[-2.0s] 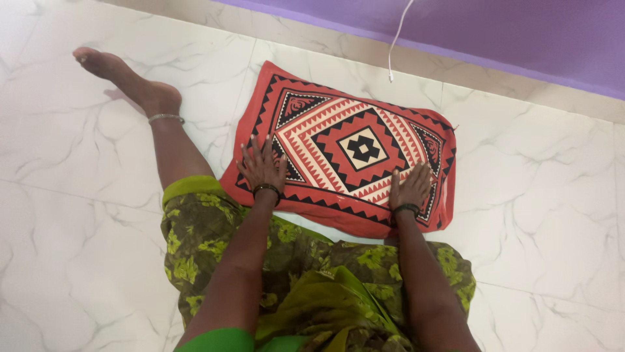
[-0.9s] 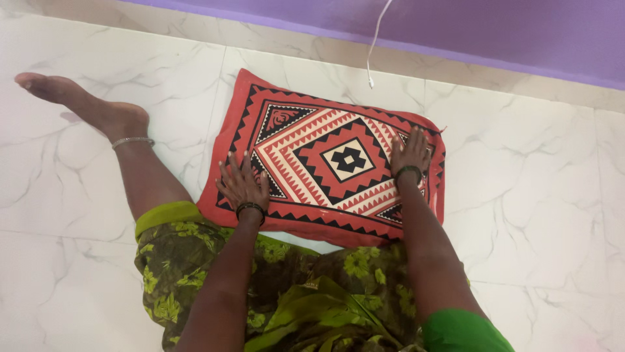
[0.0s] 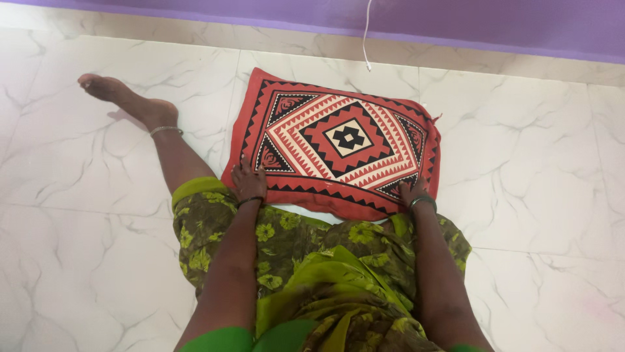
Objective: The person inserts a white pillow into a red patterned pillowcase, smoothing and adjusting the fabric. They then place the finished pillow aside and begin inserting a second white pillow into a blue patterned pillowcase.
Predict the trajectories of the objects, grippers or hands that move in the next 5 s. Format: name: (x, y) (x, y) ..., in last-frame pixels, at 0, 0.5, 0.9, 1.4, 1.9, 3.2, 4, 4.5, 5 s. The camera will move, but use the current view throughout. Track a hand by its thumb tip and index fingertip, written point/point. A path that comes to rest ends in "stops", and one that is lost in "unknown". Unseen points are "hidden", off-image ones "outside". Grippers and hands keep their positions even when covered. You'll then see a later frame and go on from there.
pillow in red patterned pillowcase: (337, 143) (340, 143) (345, 145) (345, 147) (344, 147) (341, 155) (327, 129) (328, 133) (333, 131)
left hand: (263, 166)/(243, 155) (264, 178)/(239, 170) (267, 180)/(249, 188) (240, 166)/(252, 172) (219, 154)/(230, 160) (213, 142)/(221, 144) (248, 170)/(240, 168) (236, 169)/(244, 165) (249, 141)/(256, 155)
right hand: (400, 180)/(426, 172) (423, 173)/(436, 179) (430, 167)/(426, 184) (445, 170)/(436, 183) (473, 176)/(454, 182) (482, 151)/(475, 153) (401, 174)/(425, 164) (416, 162)/(417, 163) (415, 145)/(423, 163)

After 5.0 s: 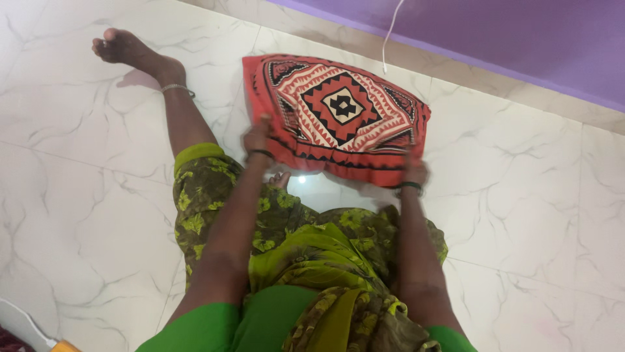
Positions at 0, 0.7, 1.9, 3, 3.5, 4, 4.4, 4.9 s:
left hand: (254, 111)/(258, 127) (221, 119)/(219, 129) (311, 137)/(307, 114) (351, 154)/(354, 133) (261, 124)/(240, 110) (258, 145)/(241, 131) (259, 145)/(237, 133) (238, 134)/(254, 138)
right hand: (413, 146)/(416, 165) (448, 192)/(452, 205) (310, 147)/(321, 124) (353, 161)/(370, 141) (353, 163)/(372, 145) (354, 163)/(373, 145) (388, 162)/(415, 165) (399, 159)/(405, 162)

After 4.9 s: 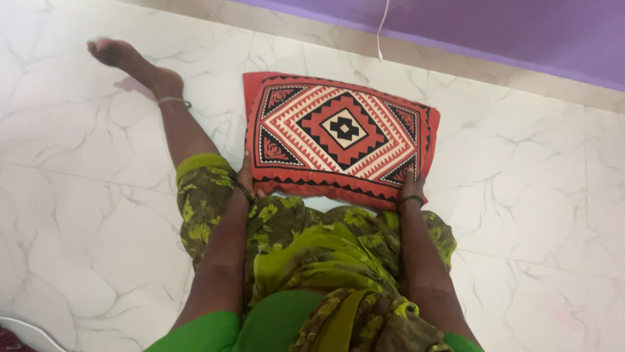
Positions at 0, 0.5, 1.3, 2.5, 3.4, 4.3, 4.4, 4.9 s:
pillow in red patterned pillowcase: (342, 137) (342, 142) (338, 139) (334, 146) (359, 156) (353, 140) (362, 142) outside
left hand: (246, 150)/(261, 152) (256, 155)/(260, 157) (244, 152)/(255, 154) (223, 137)/(227, 139) (230, 99)/(232, 99) (254, 144)/(255, 145) (253, 140)/(256, 139) (378, 122)/(386, 116)
right hand: (410, 164)/(415, 165) (421, 171)/(429, 181) (432, 171)/(421, 176) (461, 175)/(454, 178) (509, 144)/(505, 140) (410, 175)/(416, 170) (420, 177)/(425, 172) (619, 300)/outside

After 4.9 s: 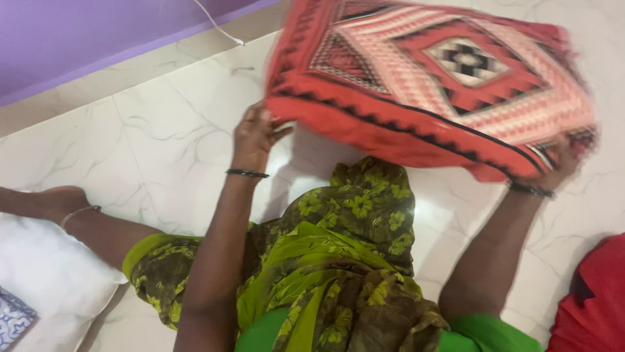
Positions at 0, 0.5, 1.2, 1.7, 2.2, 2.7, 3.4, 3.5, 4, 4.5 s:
pillow in red patterned pillowcase: (435, 83) (510, 224) (387, 232) stops
white pillow: (47, 288) (47, 288) outside outside (24, 265) (198, 192) (202, 169) (204, 164) (290, 139) (295, 150)
blue patterned pillowcase: (14, 317) (14, 317) (14, 317) (14, 317) (14, 317) (14, 317) (14, 317) (14, 317) (14, 317) (329, 112)
left hand: (259, 114)/(266, 104) (155, 192)/(156, 190) (79, 300)/(99, 289) (78, 290)/(72, 285) (156, 274)/(153, 260) (306, 216)/(303, 199) (200, 198)/(174, 194) (209, 194)/(182, 191) (291, 193)/(268, 169) (271, 207)/(253, 194)
right hand: (548, 139)/(565, 118) (467, 211)/(475, 212) (431, 187)/(450, 189) (392, 172)/(413, 156) (388, 168)/(402, 154) (388, 167)/(398, 156) (316, 197)/(320, 153) (323, 184)/(320, 144) (398, 158)/(398, 123) (377, 145)/(382, 117)

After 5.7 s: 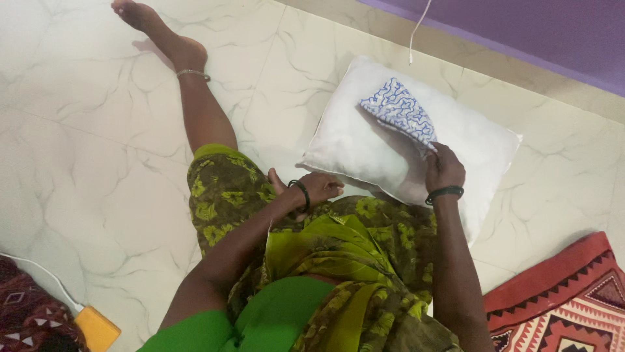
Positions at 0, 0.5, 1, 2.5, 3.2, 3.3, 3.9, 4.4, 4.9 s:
blue patterned pillowcase: (402, 114) (362, 142) (373, 149) (374, 91) (349, 131) (338, 136) (245, 136) (242, 145) (297, 31)
left hand: (341, 193)/(339, 186) (365, 171)/(365, 176) (312, 157)/(318, 159) (256, 101)/(259, 100) (235, 103)/(243, 100) (212, 99)/(218, 92) (87, 121)/(93, 93) (75, 86)/(77, 74) outside
right hand: (429, 155)/(432, 145) (370, 174)/(365, 168) (420, 182)/(413, 179) (465, 151)/(475, 160) (463, 176)/(477, 170) (480, 178)/(488, 172) (448, 197)/(454, 190) (416, 203)/(417, 194) (451, 141)/(452, 144)

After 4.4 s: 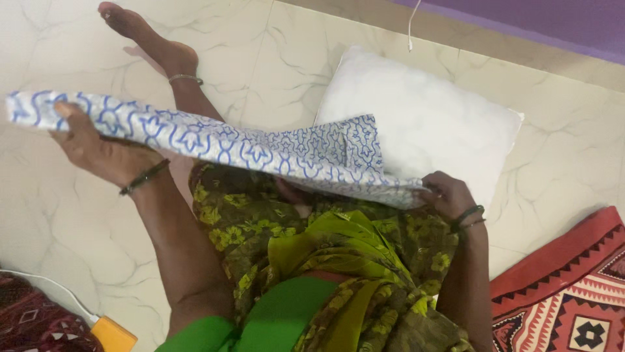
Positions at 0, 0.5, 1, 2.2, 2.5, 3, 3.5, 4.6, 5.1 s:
white pillow: (415, 129) (415, 129) (415, 129) (423, 134) (376, 169) (370, 165) (373, 163) (342, 144) (365, 135)
blue patterned pillowcase: (239, 149) (283, 29) (245, 84) (248, 91) (249, 85) (248, 90) (248, 83) (242, 75) (233, 70)
left hand: (71, 105)/(72, 93) outside (150, 71)/(117, 68) (320, 172)/(325, 157) (293, 157)/(287, 143) (288, 152)/(285, 148) (285, 133)/(279, 131) (283, 128)/(282, 128) (293, 122)/(291, 117)
right hand: (419, 191)/(420, 182) (445, 124)/(446, 126) (329, 181)/(325, 165) (468, 174)/(465, 148) (402, 212)/(400, 184) (398, 210)/(398, 178) (405, 195)/(401, 168) (356, 192)/(325, 175) (372, 160)/(346, 146)

